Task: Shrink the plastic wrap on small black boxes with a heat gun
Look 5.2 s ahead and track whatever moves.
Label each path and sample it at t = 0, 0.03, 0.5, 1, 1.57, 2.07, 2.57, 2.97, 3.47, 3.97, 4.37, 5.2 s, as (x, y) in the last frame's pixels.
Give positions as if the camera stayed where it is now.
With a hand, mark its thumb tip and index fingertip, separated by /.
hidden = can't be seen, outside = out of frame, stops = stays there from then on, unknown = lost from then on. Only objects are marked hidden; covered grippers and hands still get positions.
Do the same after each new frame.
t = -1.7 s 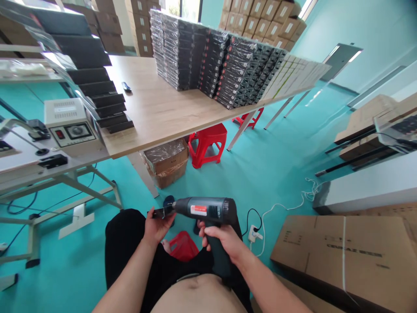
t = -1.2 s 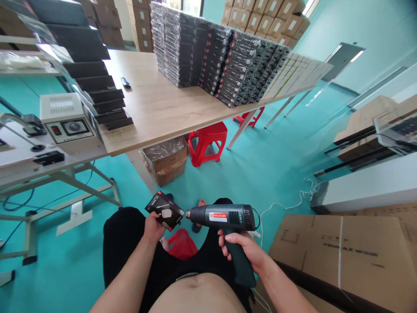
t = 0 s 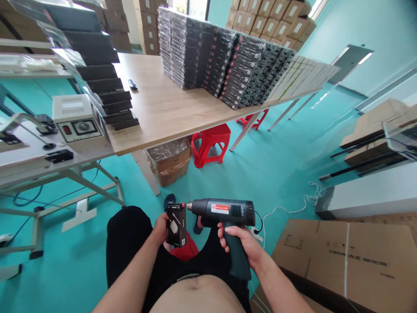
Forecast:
dark teal heat gun: (227, 213) (227, 213) (221, 209) (217, 210) (209, 227) (216, 230) (231, 217) (227, 210) (224, 206) (207, 210) (199, 223) (218, 194)
small black plastic-wrapped box: (176, 224) (176, 224) (176, 226) (174, 224) (171, 218) (169, 216) (169, 215) (171, 218) (173, 220) (169, 221) (172, 212) (171, 217)
left hand: (171, 217)/(171, 215) (171, 217)/(171, 216) (172, 217)/(172, 216) (170, 216)/(170, 215) (167, 213)/(167, 211) (165, 213)/(164, 210) (161, 206)/(178, 206) (166, 208)/(181, 207) (169, 208)/(183, 210) (168, 209)/(177, 211) (167, 208)/(175, 209) (165, 208)/(172, 210)
right hand: (226, 228)/(219, 225) (226, 227)/(219, 225) (222, 225)/(215, 223) (218, 227)/(213, 226) (216, 251)/(211, 248) (219, 252)/(213, 249) (231, 229)/(225, 228) (227, 221)/(220, 220) (224, 217)/(217, 216) (209, 229)/(204, 227) (204, 247)/(201, 247) (215, 206)/(211, 206)

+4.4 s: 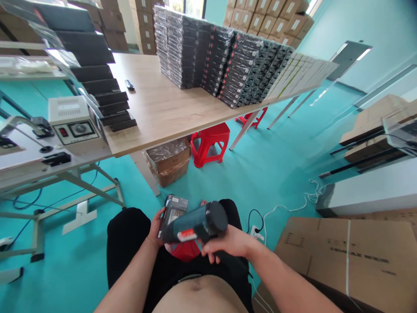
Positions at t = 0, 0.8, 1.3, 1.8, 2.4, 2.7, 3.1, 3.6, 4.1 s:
dark teal heat gun: (199, 225) (217, 195) (212, 213) (216, 217) (211, 214) (206, 219) (216, 213) (227, 214) (226, 221)
small black plastic-wrapped box: (173, 214) (172, 218) (170, 217) (166, 215) (162, 212) (159, 213) (168, 211) (168, 210) (165, 212)
right hand: (204, 249)/(201, 249) (215, 207)/(212, 207) (216, 234)/(212, 231) (218, 239)/(213, 237) (210, 234)/(204, 231) (208, 237)/(203, 233) (214, 229)/(210, 226) (227, 229)/(221, 227) (228, 239)/(220, 237)

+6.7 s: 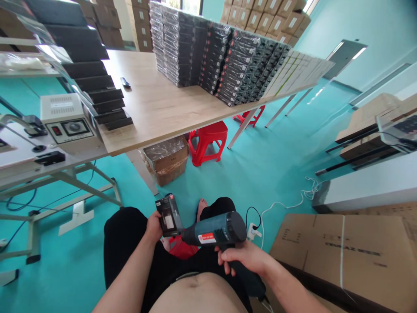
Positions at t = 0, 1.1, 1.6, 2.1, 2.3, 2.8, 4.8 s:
dark teal heat gun: (218, 232) (232, 215) (226, 215) (212, 232) (216, 230) (234, 212) (208, 218)
small black plastic-wrapped box: (169, 216) (178, 212) (177, 212) (165, 217) (161, 216) (180, 211) (171, 214)
left hand: (164, 215)/(164, 211) (175, 219)/(174, 208) (172, 220)/(173, 210) (160, 210)/(167, 206) (156, 205)/(169, 204) (179, 219)/(179, 211) (172, 219)/(175, 210)
right hand: (224, 257)/(217, 252) (232, 233)/(225, 231) (227, 232)/(220, 230) (219, 257)/(211, 252) (223, 254)/(216, 251) (234, 225)/(228, 223) (212, 236)/(207, 233)

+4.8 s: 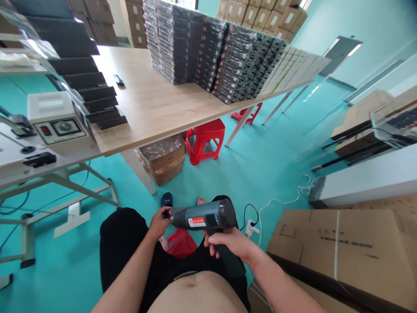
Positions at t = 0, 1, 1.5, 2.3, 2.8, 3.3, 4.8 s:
dark teal heat gun: (207, 217) (224, 209) (220, 210) (224, 209) (209, 212) (216, 232) (210, 206)
left hand: (171, 218)/(174, 209) (169, 217)/(172, 207) (169, 218)/(172, 207) (167, 221)/(169, 210) (163, 217)/(162, 213) (159, 215)/(159, 211) unknown
right hand: (212, 235)/(207, 233) (223, 226)/(219, 224) (221, 228)/(216, 226) (222, 222)/(217, 221) (208, 232)/(203, 230) (219, 257)/(212, 252) (213, 224)/(209, 222)

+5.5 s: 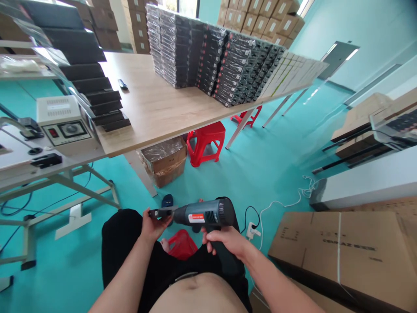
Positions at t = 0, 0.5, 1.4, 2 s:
dark teal heat gun: (206, 216) (219, 212) (219, 205) (214, 203)
right hand: (206, 235)/(200, 232) (221, 227)/(214, 226) (218, 217)/(211, 215) (214, 216)/(207, 214)

